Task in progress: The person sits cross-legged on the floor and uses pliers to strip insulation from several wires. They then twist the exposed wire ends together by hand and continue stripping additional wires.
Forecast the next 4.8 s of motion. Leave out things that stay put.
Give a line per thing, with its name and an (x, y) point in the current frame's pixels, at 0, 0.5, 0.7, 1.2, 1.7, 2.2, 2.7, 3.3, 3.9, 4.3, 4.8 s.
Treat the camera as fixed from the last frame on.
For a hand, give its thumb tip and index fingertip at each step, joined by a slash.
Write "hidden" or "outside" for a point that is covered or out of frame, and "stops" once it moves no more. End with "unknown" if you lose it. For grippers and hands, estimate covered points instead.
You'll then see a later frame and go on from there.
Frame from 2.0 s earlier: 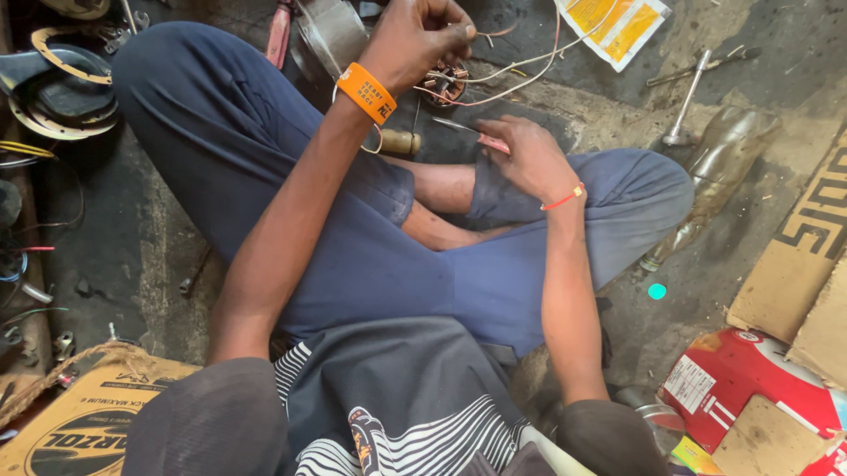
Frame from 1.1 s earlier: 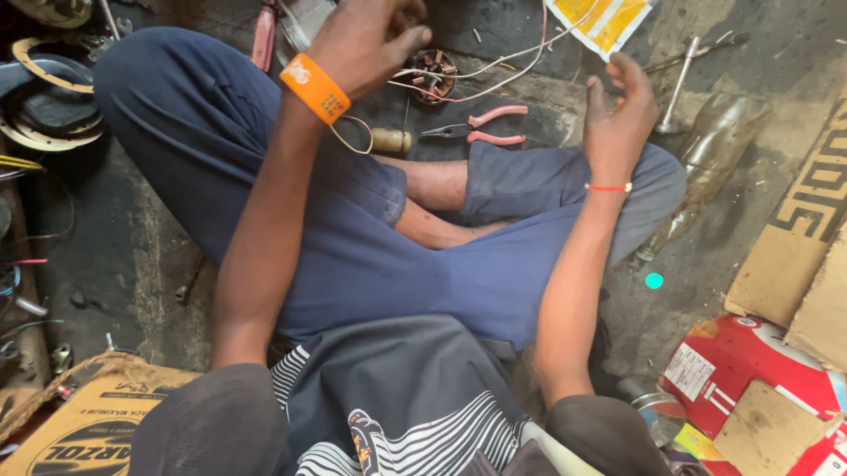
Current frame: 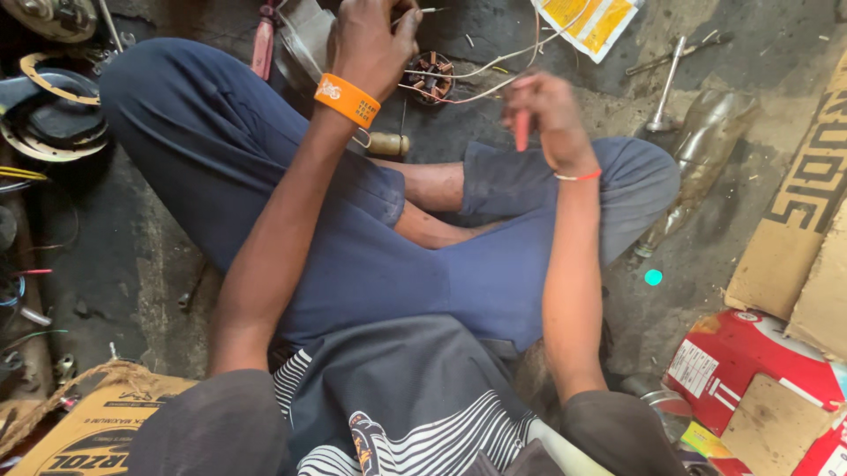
pink-handled needle-nose pliers: (521, 106) (478, 87) (484, 83) (481, 78) (492, 75) (541, 61) (516, 90) (491, 71) (500, 73) (531, 71) (509, 68)
bunch of white and pink wires: (461, 77) (453, 77) (454, 79) (464, 74) (471, 76) (475, 76) (463, 73) (471, 72) (476, 75) (487, 93) (476, 80)
left hand: (419, 11)/(412, 16) (447, 28)/(445, 35) (451, 34)/(448, 39) (464, 64)/(459, 60) (467, 62)/(463, 58) (464, 74)/(458, 76) (440, 28)/(435, 28) (460, 69)/(463, 60) (465, 78)/(475, 60) (463, 81)/(485, 73) (458, 62)/(467, 62)
right hand: (514, 98)/(515, 91) (465, 115)/(456, 125) (474, 110)/(466, 105) (474, 103)/(467, 89) (474, 93)/(472, 89) (526, 62)/(521, 78) (524, 88)/(511, 84) (478, 96)/(467, 78) (478, 86)/(479, 82) (516, 61)/(515, 80) (497, 84)/(486, 76)

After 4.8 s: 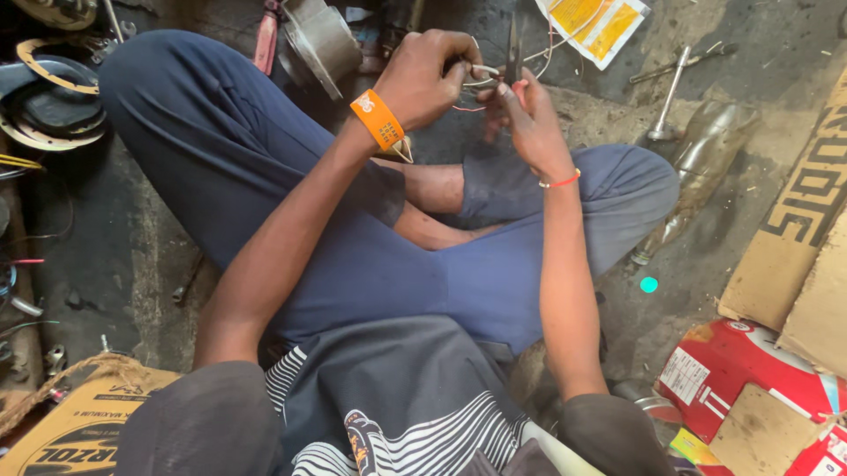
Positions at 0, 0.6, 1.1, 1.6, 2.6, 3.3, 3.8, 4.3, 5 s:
pink-handled needle-nose pliers: (513, 71) (490, 78) (502, 77) (496, 76) (539, 64) (515, 84) (555, 200) (518, 223) (518, 223)
bunch of white and pink wires: (479, 82) (475, 75) (483, 76) (480, 75) (465, 89) (489, 80) (450, 93) stops
left hand: (462, 64)/(471, 63) (481, 57)/(476, 55) (485, 68)/(484, 64) (479, 63)/(480, 57) (499, 108)/(497, 102) (484, 75)/(486, 70) (506, 179)/(522, 140) (525, 219)/(581, 151) (536, 217)/(539, 180)
right hand: (500, 86)/(490, 78) (480, 95)/(470, 74) (481, 90)/(478, 79) (481, 87)/(469, 76) (511, 67)/(509, 75) (508, 88)/(500, 92) (550, 226)/(564, 201) (613, 169)/(684, 162) (609, 213)/(655, 196)

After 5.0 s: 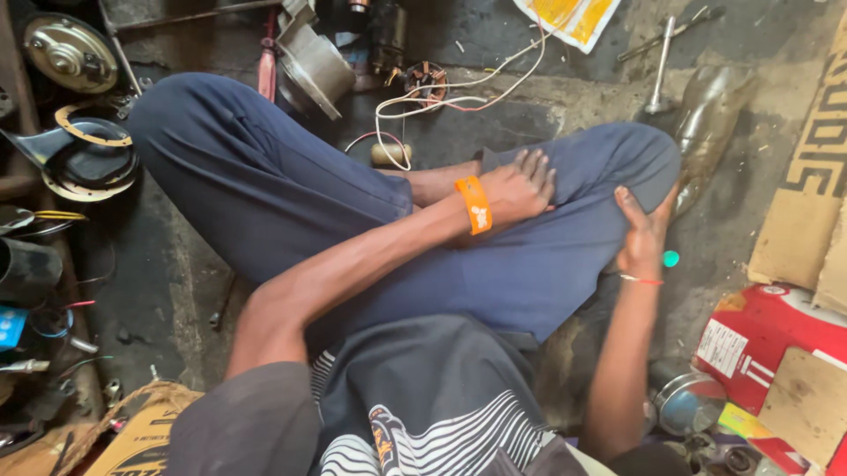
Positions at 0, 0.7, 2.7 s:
bunch of white and pink wires: (443, 99) (443, 99) (471, 101)
round copper brush holder: (425, 86) hidden (452, 58)
left hand: (547, 206)/(545, 169) (487, 111)/(480, 57) (432, 56)/(443, 27)
right hand: (620, 192)/(666, 169) (627, 197)/(635, 195) (483, 41)/(474, 37)

